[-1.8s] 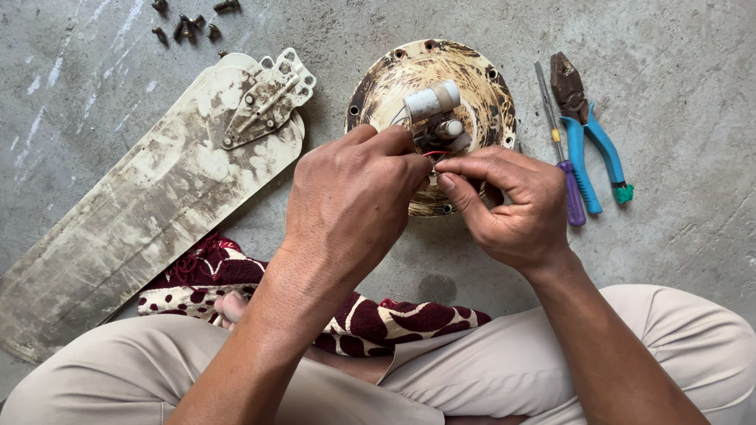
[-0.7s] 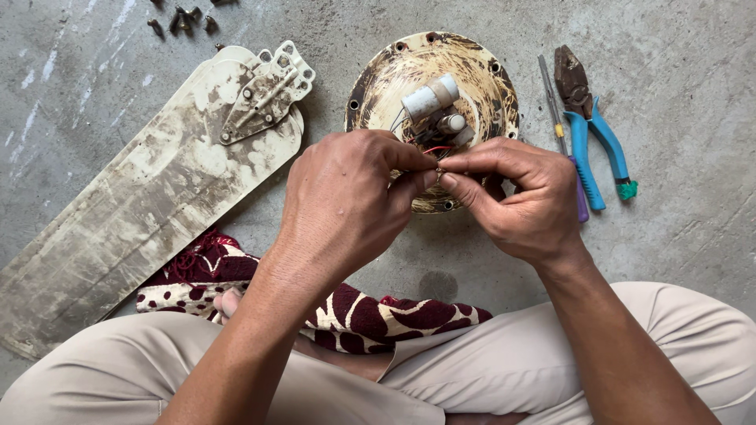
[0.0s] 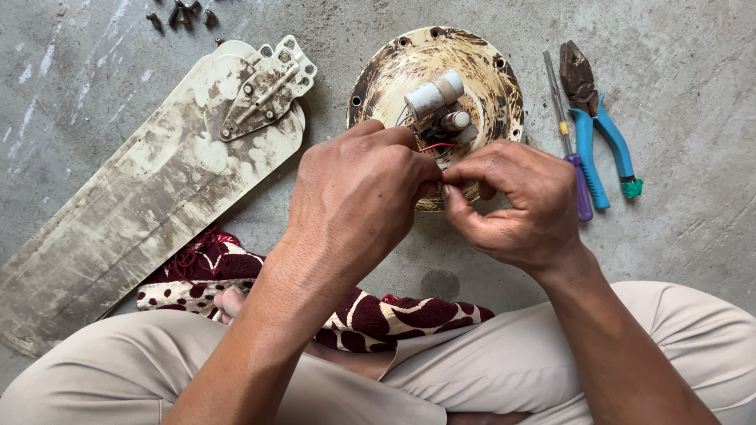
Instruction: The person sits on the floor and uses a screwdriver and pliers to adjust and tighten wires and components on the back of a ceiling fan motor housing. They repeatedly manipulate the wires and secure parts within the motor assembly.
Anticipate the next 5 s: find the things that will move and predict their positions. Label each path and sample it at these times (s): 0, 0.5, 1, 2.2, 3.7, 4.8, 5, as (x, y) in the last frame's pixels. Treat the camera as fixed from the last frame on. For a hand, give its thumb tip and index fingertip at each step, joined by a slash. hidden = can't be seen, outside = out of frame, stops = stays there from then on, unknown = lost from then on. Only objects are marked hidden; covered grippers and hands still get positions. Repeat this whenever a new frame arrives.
left hand: (422, 178)/(434, 173) (432, 178)/(436, 165) (437, 174)/(436, 170) (420, 176)/(431, 176) (437, 171)/(444, 156) (445, 178)/(436, 158) (441, 176)/(436, 157)
right hand: (450, 188)/(453, 173) (465, 178)/(467, 166) (451, 177)/(457, 167) (454, 188)/(457, 180) (456, 178)/(466, 171) (456, 180)/(464, 169) (462, 168)/(466, 166)

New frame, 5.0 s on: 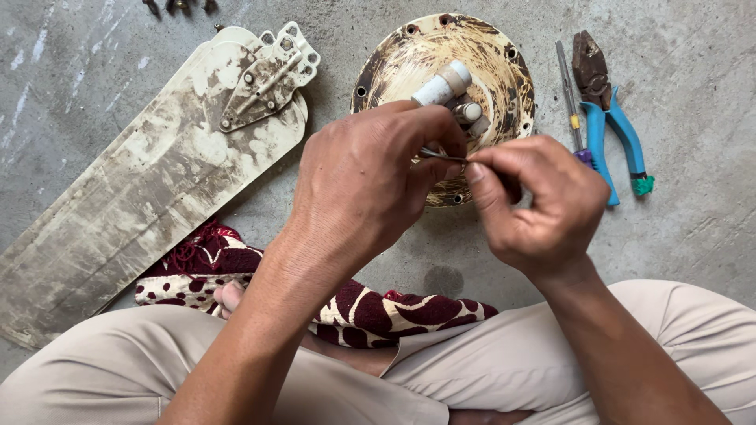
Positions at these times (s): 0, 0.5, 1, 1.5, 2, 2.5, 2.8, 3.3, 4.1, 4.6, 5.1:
green-handled tester screwdriver: (546, 185) (546, 185) (546, 185) (546, 185) (546, 185) (546, 185) (546, 185) (546, 185) (546, 185) (547, 163) (544, 132)
thin red and black motor wires: (451, 157) (459, 157) (453, 142) (462, 131) (458, 137) (461, 132) (457, 128) (476, 148) (460, 133) (455, 137) (453, 138)
left hand: (451, 170)/(447, 151) (449, 171)/(452, 167) (449, 161)/(437, 166) (447, 151)/(433, 164) (444, 160)/(430, 171) (462, 143)/(450, 147) (452, 156)/(456, 148) (469, 162)/(467, 145) (459, 144)/(437, 142) (452, 161)/(415, 178) (455, 157)/(422, 141)
right hand: (473, 162)/(477, 160) (485, 162)/(475, 167) (479, 143)/(499, 118) (488, 118)/(483, 105) (482, 155)/(490, 119) (471, 159)/(478, 114) (471, 172)/(491, 116) (490, 154)/(492, 141) (544, 126)/(550, 114) (542, 189)/(565, 185) (574, 143)/(545, 146)

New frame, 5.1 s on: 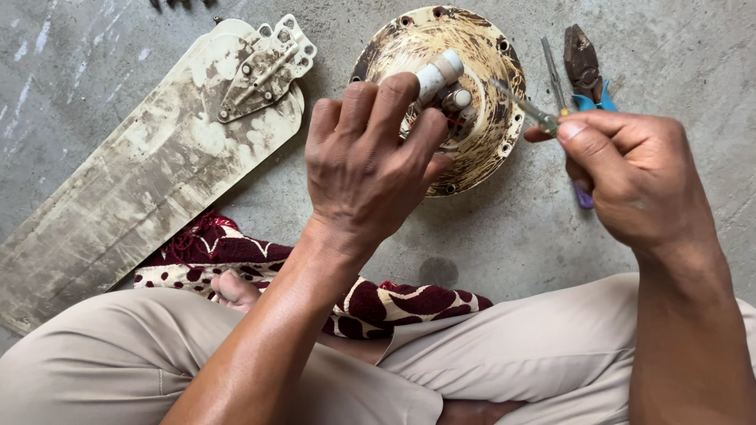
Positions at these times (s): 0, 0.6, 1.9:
green-handled tester screwdriver: (537, 114) (529, 158) (520, 154)
thin red and black motor wires: (450, 124) (424, 119) (421, 119)
left hand: (453, 144)/(421, 125) (457, 145)/(454, 114) (459, 152)/(456, 118)
right hand: (566, 129)/(539, 134) (560, 158)/(541, 161) (520, 159)/(528, 143)

